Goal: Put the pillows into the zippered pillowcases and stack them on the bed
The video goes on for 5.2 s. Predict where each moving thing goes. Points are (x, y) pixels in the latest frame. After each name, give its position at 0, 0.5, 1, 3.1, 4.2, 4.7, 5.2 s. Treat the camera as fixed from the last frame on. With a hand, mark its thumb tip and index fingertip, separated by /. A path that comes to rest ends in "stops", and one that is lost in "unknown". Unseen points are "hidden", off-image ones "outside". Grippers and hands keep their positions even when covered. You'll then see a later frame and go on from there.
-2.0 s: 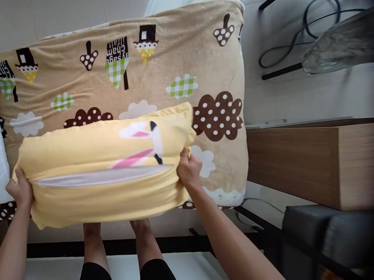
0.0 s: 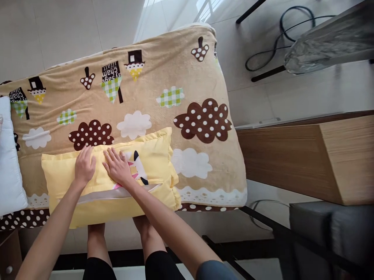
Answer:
yellow pillow with rabbit and carrot print: (110, 179) (110, 180) (107, 167) (105, 162) stops
left hand: (96, 160)/(99, 158) (47, 168)/(48, 170) unknown
right hand: (104, 162)/(105, 151) (162, 142)/(159, 145) (159, 133)/(164, 136) (194, 183)/(188, 179) (103, 134)/(103, 128) (161, 117)/(162, 121) (164, 117)/(163, 120)

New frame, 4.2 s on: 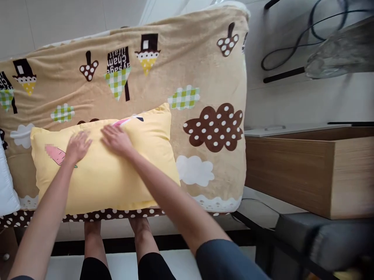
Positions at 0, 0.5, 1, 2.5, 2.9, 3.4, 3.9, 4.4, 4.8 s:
yellow pillow with rabbit and carrot print: (105, 165) (108, 163) (105, 161) (107, 163) (107, 163) (106, 160) (121, 161) (129, 164) (122, 164)
left hand: (87, 139)/(88, 131) (37, 145)/(34, 147) unknown
right hand: (104, 136)/(103, 129) (169, 119)/(169, 122) (174, 119)/(172, 122) (133, 150)/(137, 136) (146, 141)/(147, 128) (173, 145)/(167, 143) (191, 185)/(174, 184) (191, 192)/(184, 203) (187, 189)/(183, 187)

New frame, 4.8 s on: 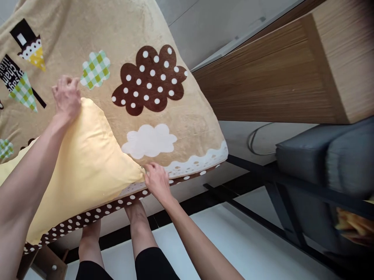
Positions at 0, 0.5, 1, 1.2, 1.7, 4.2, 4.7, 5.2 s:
yellow pillow with rabbit and carrot print: (67, 175) (64, 169) (69, 172) (69, 172) (69, 172) outside outside outside
left hand: (84, 93)/(85, 88) (54, 117)/(54, 110) (27, 194)/(19, 186) (8, 202)/(2, 192) outside outside outside outside
right hand: (142, 167)/(140, 165) (126, 177)/(128, 164) (97, 155)/(96, 141) (82, 157)/(83, 141) (84, 132)/(94, 123) unknown

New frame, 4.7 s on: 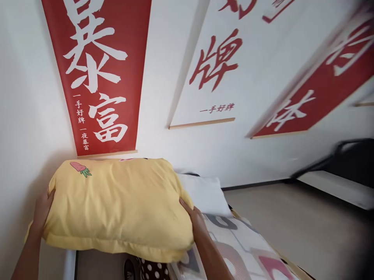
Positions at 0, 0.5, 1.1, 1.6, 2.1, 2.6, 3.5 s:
yellow pillow with rabbit and carrot print: (117, 206) (108, 188) (104, 188) (109, 185) (108, 189) (106, 185) (103, 188)
left hand: (55, 189)/(55, 195) (79, 165)/(75, 162) (81, 167)/(79, 166) (91, 171)/(90, 167) (93, 177)/(91, 172) (79, 173)/(75, 171) (78, 168)/(74, 166)
right hand: (177, 199)/(174, 198) (137, 173)/(134, 175) (120, 170)/(121, 165) (127, 167)/(127, 163) (144, 179)/(144, 180) (134, 175)/(135, 171) (153, 189)/(148, 190)

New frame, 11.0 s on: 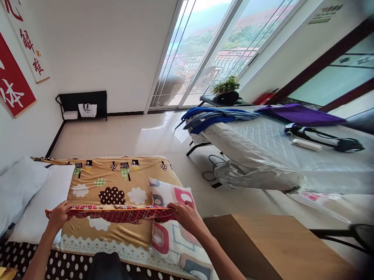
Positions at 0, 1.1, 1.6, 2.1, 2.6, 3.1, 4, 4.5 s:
red plaid puppy pillowcase: (114, 213) (114, 216) (111, 200) (110, 207) (113, 202) stops
left hand: (68, 210)/(74, 208) (63, 206)/(61, 207) (78, 200)/(75, 200) (71, 220)/(70, 225) (99, 199)/(97, 195) (109, 190)/(107, 184) (98, 188)/(96, 182) (87, 187)/(83, 183)

